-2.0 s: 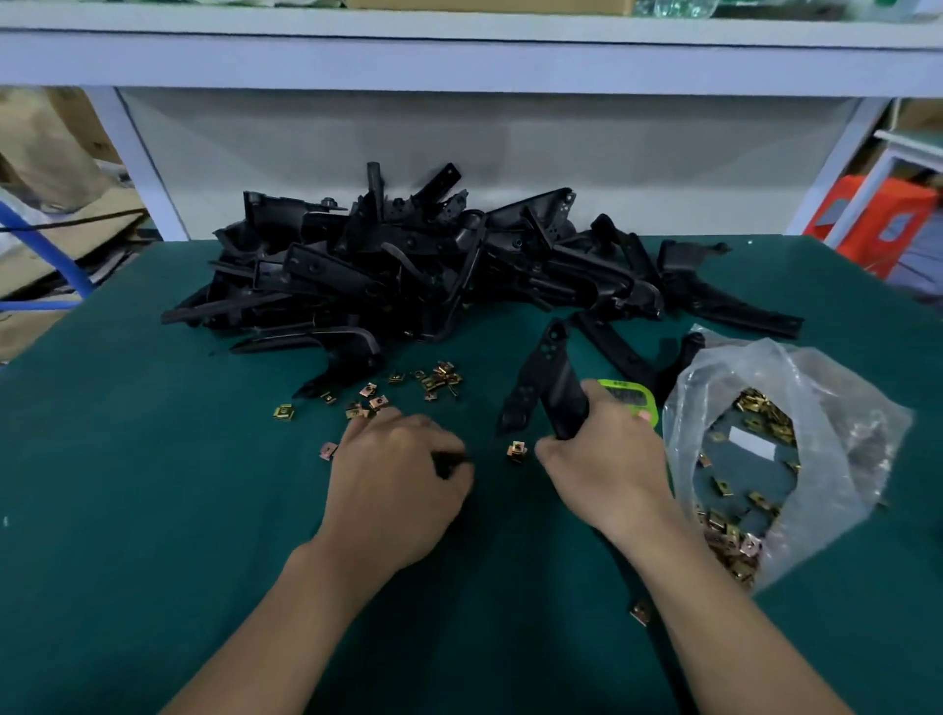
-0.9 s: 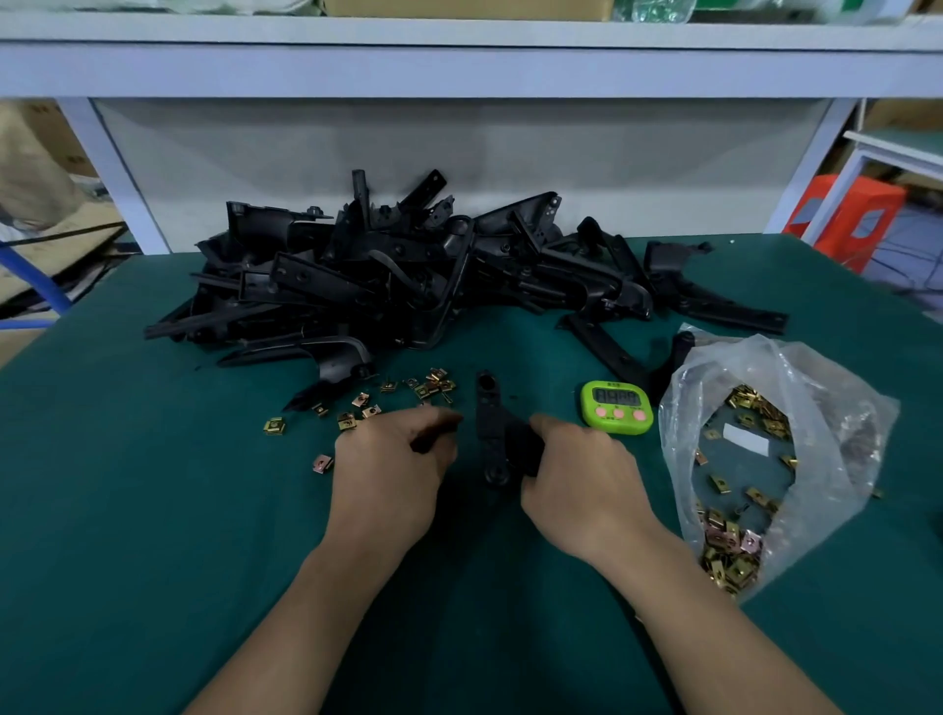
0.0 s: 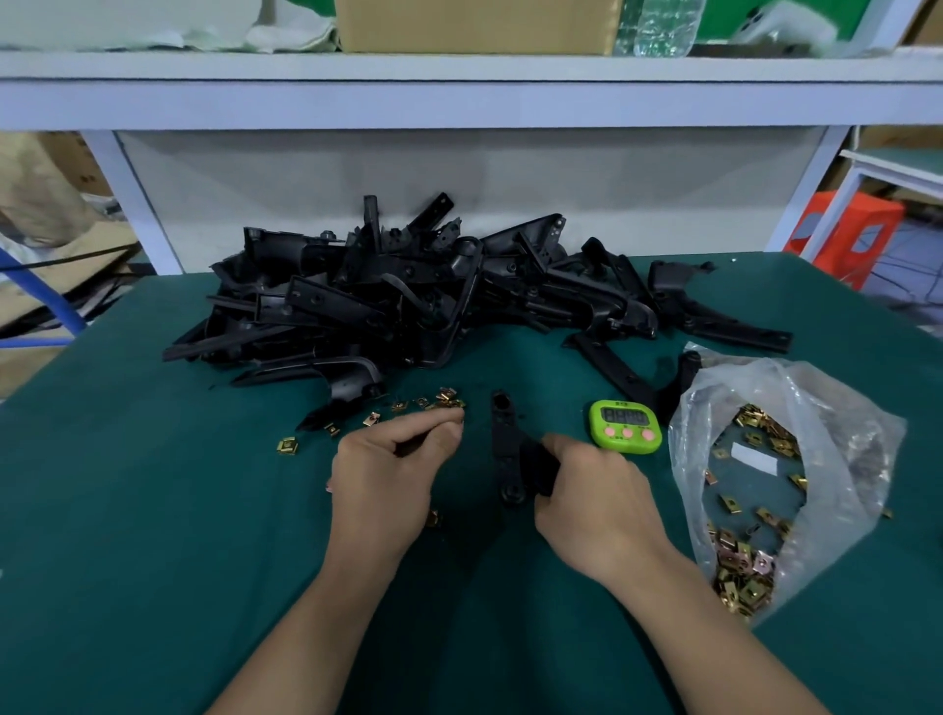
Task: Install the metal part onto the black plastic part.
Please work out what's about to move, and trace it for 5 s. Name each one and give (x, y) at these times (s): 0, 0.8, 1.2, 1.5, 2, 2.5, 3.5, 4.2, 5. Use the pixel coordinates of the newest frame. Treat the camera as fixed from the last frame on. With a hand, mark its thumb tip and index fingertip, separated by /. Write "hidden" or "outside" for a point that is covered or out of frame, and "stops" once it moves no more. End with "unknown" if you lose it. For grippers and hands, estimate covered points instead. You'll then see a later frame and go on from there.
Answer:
black angled plastic part: (535, 463) (539, 460) (542, 459) (536, 460) (521, 461) (534, 454) (569, 440) (571, 439) (546, 453)
brass metal clip: (458, 408) (477, 443) (489, 459) (482, 457) hidden hidden hidden (530, 474) (507, 458)
left hand: (455, 423)/(459, 402) (484, 447)/(480, 439) (491, 462)/(488, 448) (485, 459)/(477, 441) (465, 440)/(459, 418) (518, 447)/(508, 473) (553, 499)/(553, 477) (534, 500)/(531, 492) (498, 447)/(504, 444)
right hand: (553, 496)/(544, 477) (566, 492)/(552, 470) (591, 486)/(558, 462) (594, 485)/(559, 466) (585, 491)/(557, 471) (562, 486)/(552, 456) (567, 463)/(567, 434) (568, 459)/(565, 429) (559, 475)/(562, 460)

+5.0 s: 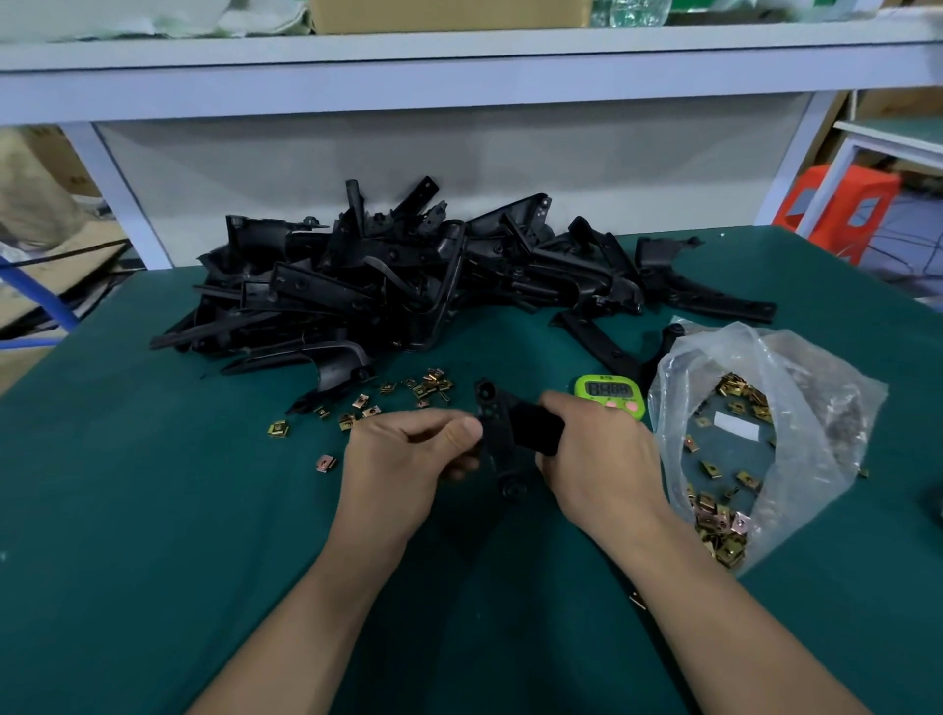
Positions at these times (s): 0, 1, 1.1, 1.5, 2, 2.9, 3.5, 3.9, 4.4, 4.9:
black angled plastic part: (530, 426) (504, 440) (504, 439) (493, 436) (563, 406) (552, 414) (542, 423) (540, 425) (530, 433) (517, 437)
brass metal clip: (479, 423) hidden hidden hidden (484, 463) (484, 463) (484, 463) (484, 463) (484, 463) hidden
left hand: (478, 419)/(484, 415) (454, 417)/(448, 411) (461, 415)/(459, 418) (474, 429)/(474, 443) (460, 453)/(477, 431) (454, 440)/(436, 376) (414, 421)/(426, 417) (437, 509)/(444, 491) (429, 410)/(446, 422) (436, 409)/(457, 398)
right hand: (544, 448)/(546, 432) (569, 475)/(538, 460) (566, 481)/(541, 462) (558, 472)/(535, 458) (568, 423)/(570, 424) (554, 434)/(551, 424) (544, 440)/(540, 435) (547, 448)/(534, 436) (538, 458)/(518, 438) (527, 460)/(512, 432)

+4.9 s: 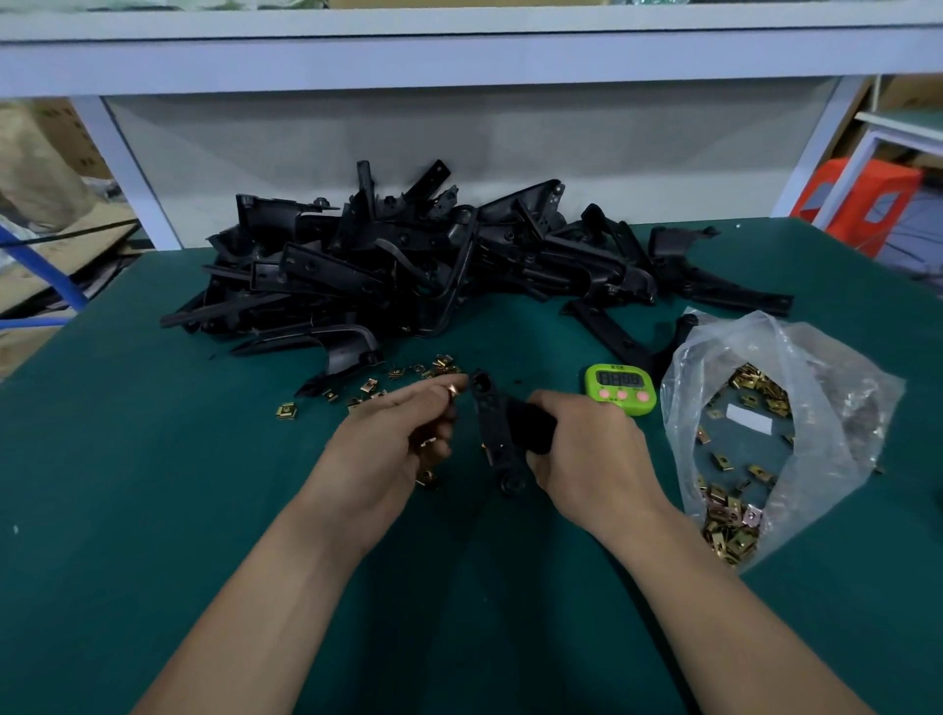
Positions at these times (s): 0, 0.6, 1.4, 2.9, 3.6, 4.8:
brass metal clip: (452, 391) (476, 414) (479, 411) hidden (470, 410) (494, 402)
left hand: (446, 393)/(467, 383) (474, 419)/(483, 414) (476, 406)/(463, 385) (492, 415)/(492, 446) (495, 397)/(498, 429) (478, 380)/(481, 423)
right hand: (536, 447)/(522, 419) (544, 442)/(540, 424) (583, 440)/(561, 433) (569, 451)/(562, 441) (562, 452)/(554, 441) (533, 444)/(542, 430)

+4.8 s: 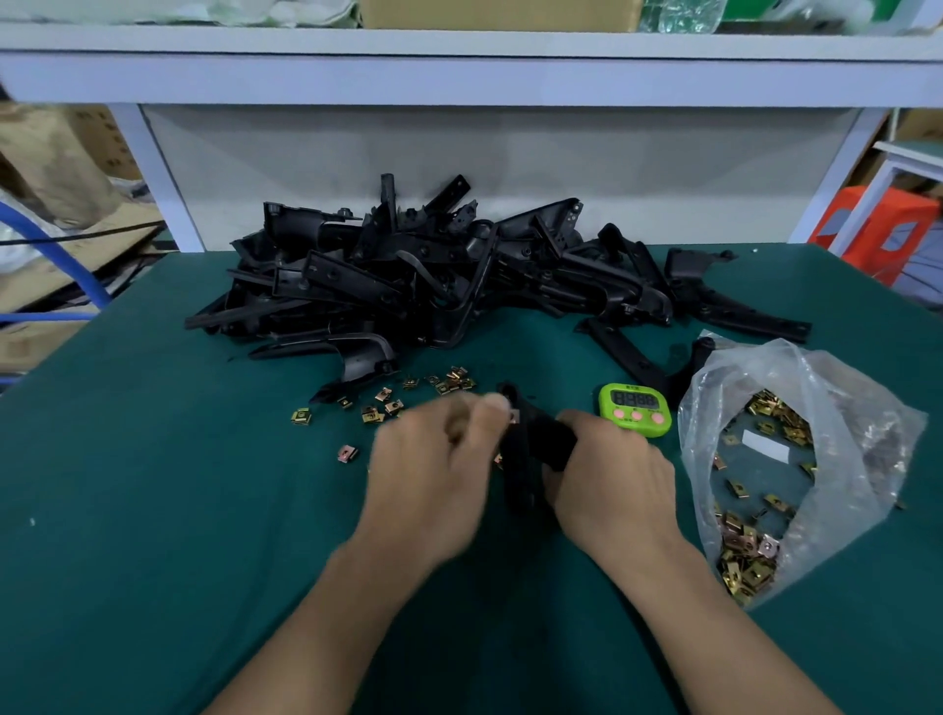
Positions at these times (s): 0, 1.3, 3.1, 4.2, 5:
black angled plastic part: (544, 439) (546, 442) (548, 443) (565, 424) (561, 426)
brass metal clip: (511, 417) (514, 400) (522, 409) (538, 389) (529, 401)
brass metal clip: hidden hidden (472, 424) (513, 435) (514, 447)
left hand: (497, 395)/(497, 438) (430, 436)/(462, 431) (472, 430)/(485, 417) (513, 446)/(513, 419) (517, 468)/(521, 445)
right hand: (545, 461)/(555, 447) (550, 462)/(548, 452) (525, 463)/(532, 458) (570, 443)/(560, 419) (580, 456)/(572, 436)

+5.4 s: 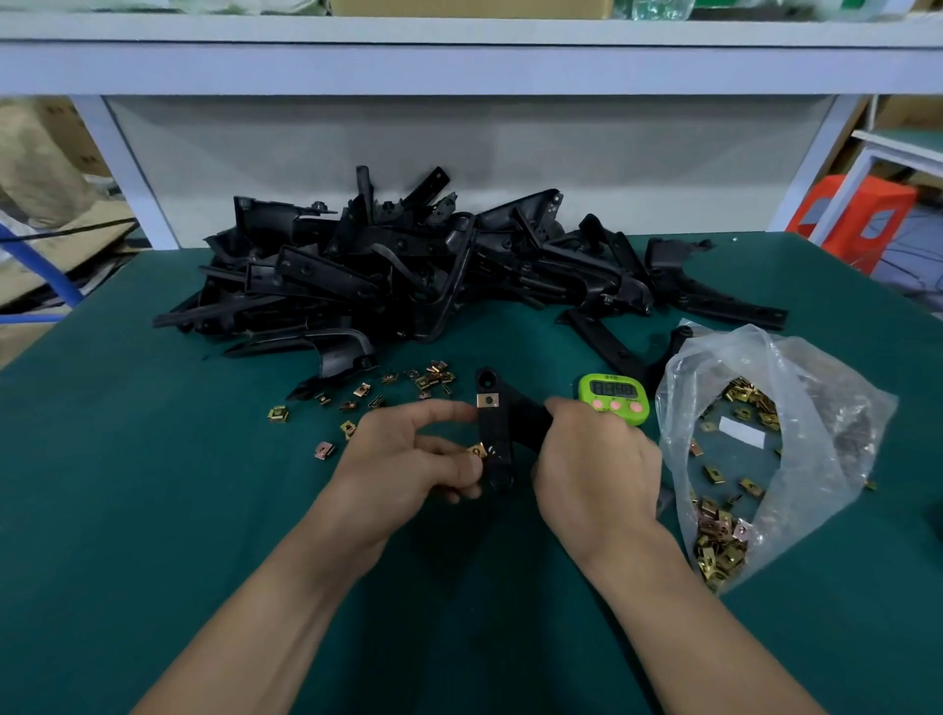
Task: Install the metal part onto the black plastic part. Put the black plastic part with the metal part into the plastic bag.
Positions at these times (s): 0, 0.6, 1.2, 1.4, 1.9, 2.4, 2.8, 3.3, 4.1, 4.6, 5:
black angled plastic part: (523, 420) (500, 396) (494, 388) (496, 390) (526, 381) outside outside hidden hidden hidden hidden
brass metal clip: (488, 400) (456, 385) (451, 373) (453, 370) (462, 353) outside hidden hidden hidden hidden hidden
brass metal clip: (477, 450) (438, 426) (439, 414) (439, 410) hidden hidden hidden hidden hidden hidden hidden
left hand: (473, 473)/(481, 419) (438, 444)/(440, 398) (457, 421)/(445, 368) (458, 414)/(454, 420) (493, 382)/(497, 364) outside outside outside (495, 307)/(524, 314) (435, 412)/(431, 376) (420, 393)/(431, 400)
right hand: (573, 452)/(555, 446) (497, 431)/(509, 353) (498, 426)/(500, 363) (501, 429)/(492, 386) (527, 424)/(538, 431) outside outside outside (597, 340)/(580, 311) (469, 310)/(452, 239) (471, 322)/(458, 327)

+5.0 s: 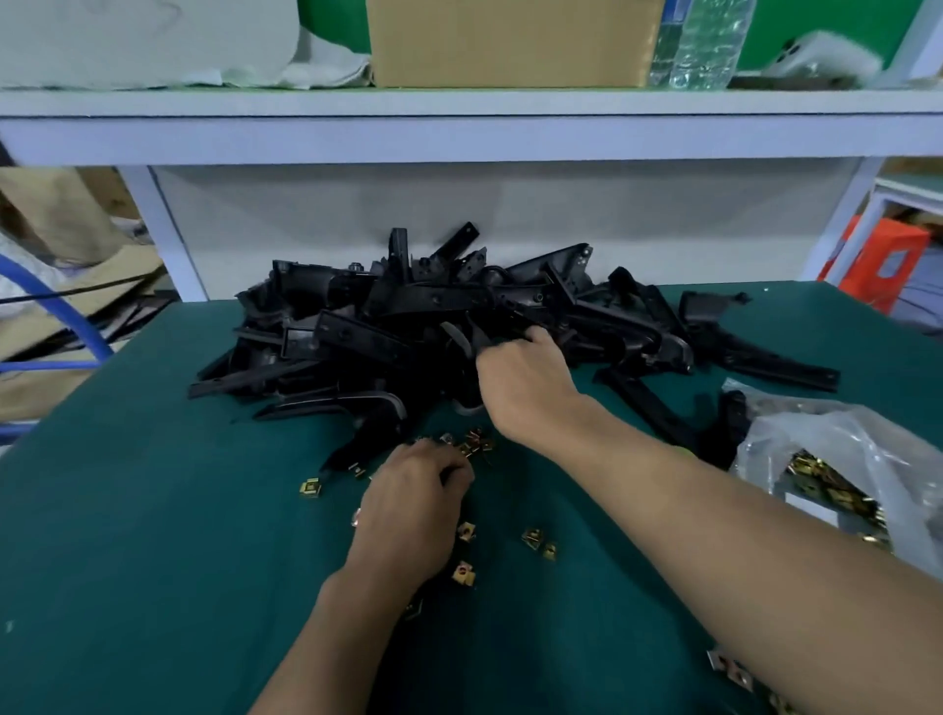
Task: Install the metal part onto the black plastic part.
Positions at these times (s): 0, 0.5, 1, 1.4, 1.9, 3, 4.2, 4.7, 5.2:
black angled plastic part: (498, 333) (557, 403) (609, 528) (579, 539) (574, 538) (592, 524) (573, 527) (581, 524) (574, 525)
long black plastic part: (427, 299) (526, 355) (597, 425) stops
brass metal clip: hidden hidden (432, 503) hidden hidden (514, 499) (525, 536) (532, 535) (532, 531)
left hand: (461, 464)/(472, 472) (437, 473)/(447, 472) (461, 493)/(477, 470) (468, 473)/(481, 464) (478, 480)/(498, 490) (501, 504)/(522, 501) (524, 542)/(526, 524) (528, 541)/(516, 504) (531, 539)/(521, 509)
right hand: (512, 386)/(500, 393) (512, 460)/(536, 422) (575, 530)/(548, 559) (572, 592)/(564, 535) (588, 557)/(572, 507) (581, 548)/(592, 524) (583, 546)/(588, 536) stops

